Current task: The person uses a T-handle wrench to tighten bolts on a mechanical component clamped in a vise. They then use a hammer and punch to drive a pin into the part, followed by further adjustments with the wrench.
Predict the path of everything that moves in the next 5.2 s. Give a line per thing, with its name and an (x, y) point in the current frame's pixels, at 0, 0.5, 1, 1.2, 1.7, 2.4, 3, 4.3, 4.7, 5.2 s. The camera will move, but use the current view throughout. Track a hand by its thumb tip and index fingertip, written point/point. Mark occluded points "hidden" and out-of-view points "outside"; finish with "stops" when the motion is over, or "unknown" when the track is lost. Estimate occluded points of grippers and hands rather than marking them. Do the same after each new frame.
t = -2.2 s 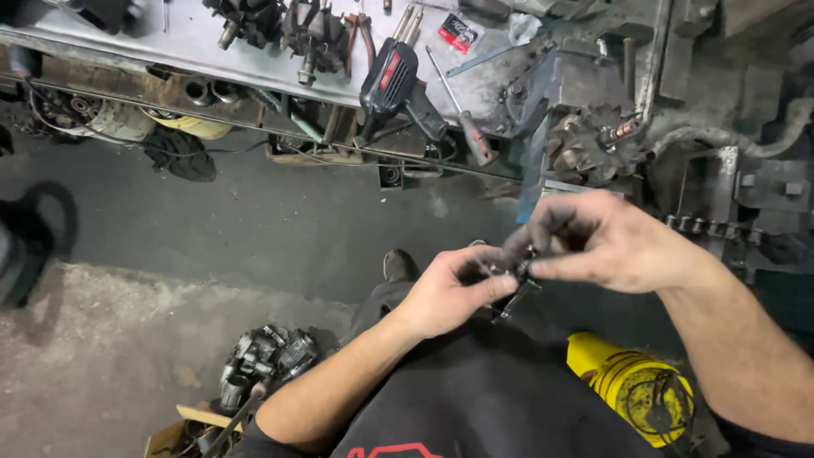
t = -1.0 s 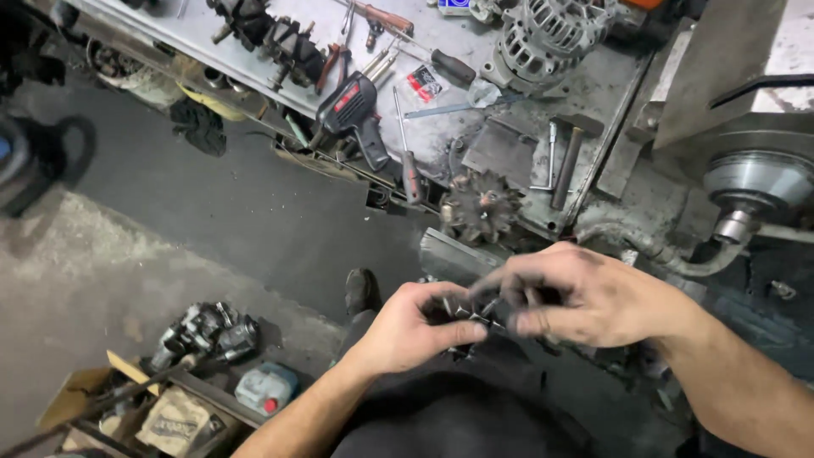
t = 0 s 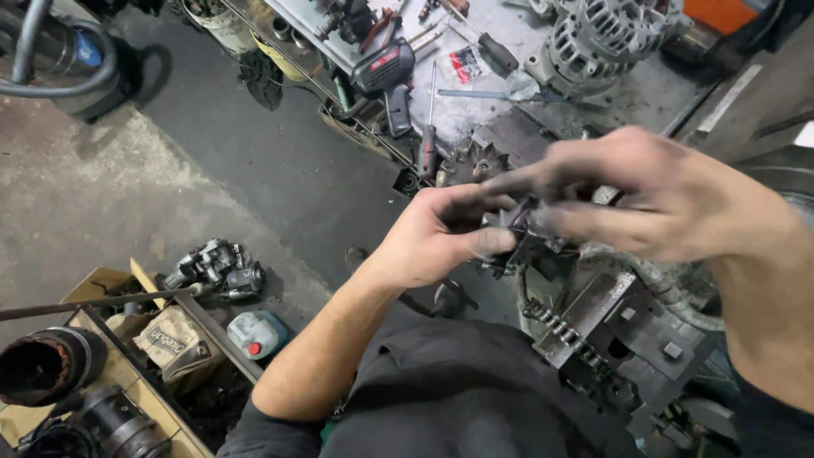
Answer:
small metal bearing puller with sliding bar: (511, 232) (491, 213) (481, 259) (466, 269) (446, 263) (431, 222) (428, 222) (443, 255) (453, 260) (455, 260)
chrome T-handle socket wrench: (581, 157) (581, 157) (581, 157) (581, 157) (582, 150) (663, 148) (538, 238) (557, 271) (553, 280) (551, 265)
left hand: (506, 241)/(518, 203) (477, 242)/(477, 186) (484, 292)/(477, 236) (480, 295)/(480, 245) (464, 289)/(459, 244) (445, 245)/(439, 206) (450, 248)/(448, 204) (463, 277)/(461, 234) (471, 276)/(466, 236) (474, 275)/(471, 239)
right hand: (570, 220)/(540, 194) (517, 251)/(522, 236) (511, 298)/(512, 276) (531, 292)/(520, 270) (569, 191)/(569, 176) (707, 187)/(735, 158) (600, 225)/(588, 219) (600, 302)/(594, 265) (604, 294)/(564, 290) (655, 219)/(606, 182)

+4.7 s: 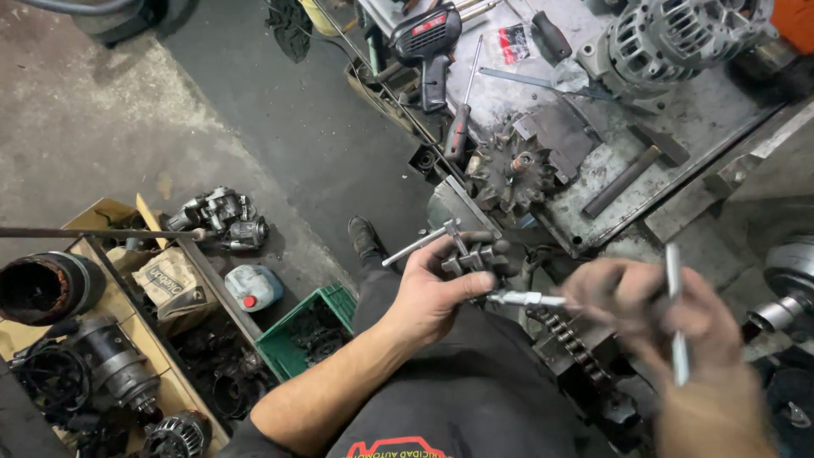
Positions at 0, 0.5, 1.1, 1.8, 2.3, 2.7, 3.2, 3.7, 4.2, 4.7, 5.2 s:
small metal bearing puller with sliding bar: (471, 260) (473, 261) (461, 240) (455, 233) (470, 210) (472, 207) (470, 202) (476, 215) (498, 194) (529, 138) (551, 106)
chrome T-handle socket wrench: (585, 304) (583, 288) (570, 241) (555, 219) (576, 208) (581, 203) (585, 201) (589, 201) (637, 189) (629, 169) (610, 131)
left hand: (488, 280)/(488, 238) (492, 280)/(494, 241) (479, 258)/(478, 222) (456, 234)/(468, 206) (481, 221)/(482, 186) (484, 220)/(483, 185) (485, 215)/(482, 178) (490, 238)/(493, 190) (517, 224)/(521, 173) (544, 155)/(552, 107) (559, 129)/(567, 88)
right hand: (640, 330)/(592, 315) (717, 261)/(669, 211) (619, 228)/(625, 190) (562, 221)/(578, 186) (586, 204)/(614, 155) (591, 200)/(619, 157) (600, 194)/(634, 139) (606, 198)/(629, 144) (654, 180)/(690, 109) (591, 172)/(590, 162) (547, 159)/(567, 108)

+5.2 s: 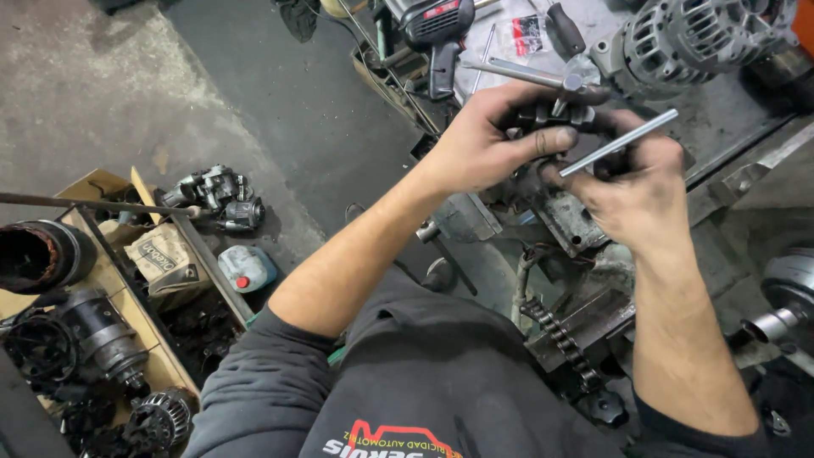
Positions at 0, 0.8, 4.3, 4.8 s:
small metal bearing puller with sliding bar: (557, 117) (587, 136) (500, 124) (486, 123)
chrome T-handle socket wrench: (616, 148) (608, 160) hidden (579, 194)
left hand: (564, 142)/(575, 101) (557, 160)/(602, 103) (481, 118)/(483, 121) (444, 150)/(499, 110)

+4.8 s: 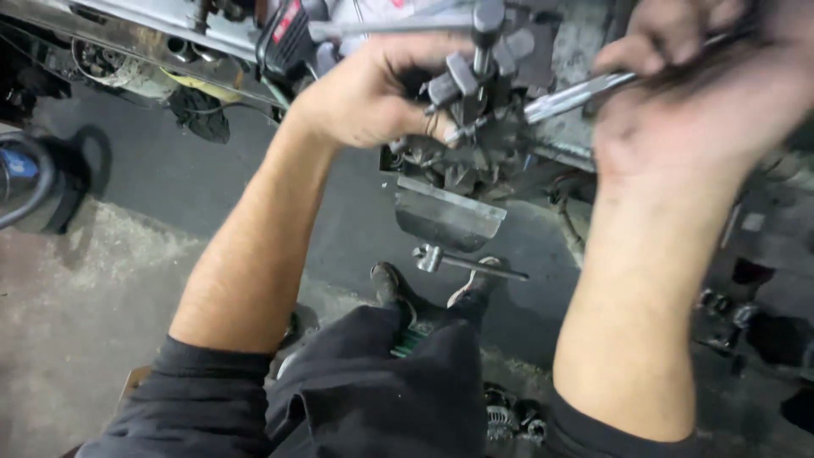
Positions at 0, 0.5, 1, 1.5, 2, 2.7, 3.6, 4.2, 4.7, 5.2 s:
small metal bearing puller with sliding bar: (473, 84) (480, 112) (471, 104) (467, 105) (465, 112) (475, 115) stops
chrome T-handle socket wrench: (630, 76) (613, 80) (591, 81) (586, 82) (581, 90) (580, 101) (592, 94) (599, 105) (623, 80) (593, 85)
left hand: (451, 144)/(477, 59) (457, 163)/(490, 93) (451, 157)/(490, 79) (446, 152)/(485, 71) (446, 156)/(489, 79) (446, 155)/(491, 88) (452, 151)/(499, 91) (458, 145)/(502, 92) (464, 140)/(503, 86) (457, 147)/(498, 101)
right hand: outside/(716, 45) (630, 53)/(626, 20) (606, 66)/(614, 56) (592, 84)/(594, 65) (579, 66)/(587, 65) (571, 97)/(581, 89) (594, 92)/(591, 63) (596, 106)/(595, 97) (607, 88)/(616, 65) (574, 90)/(580, 86)

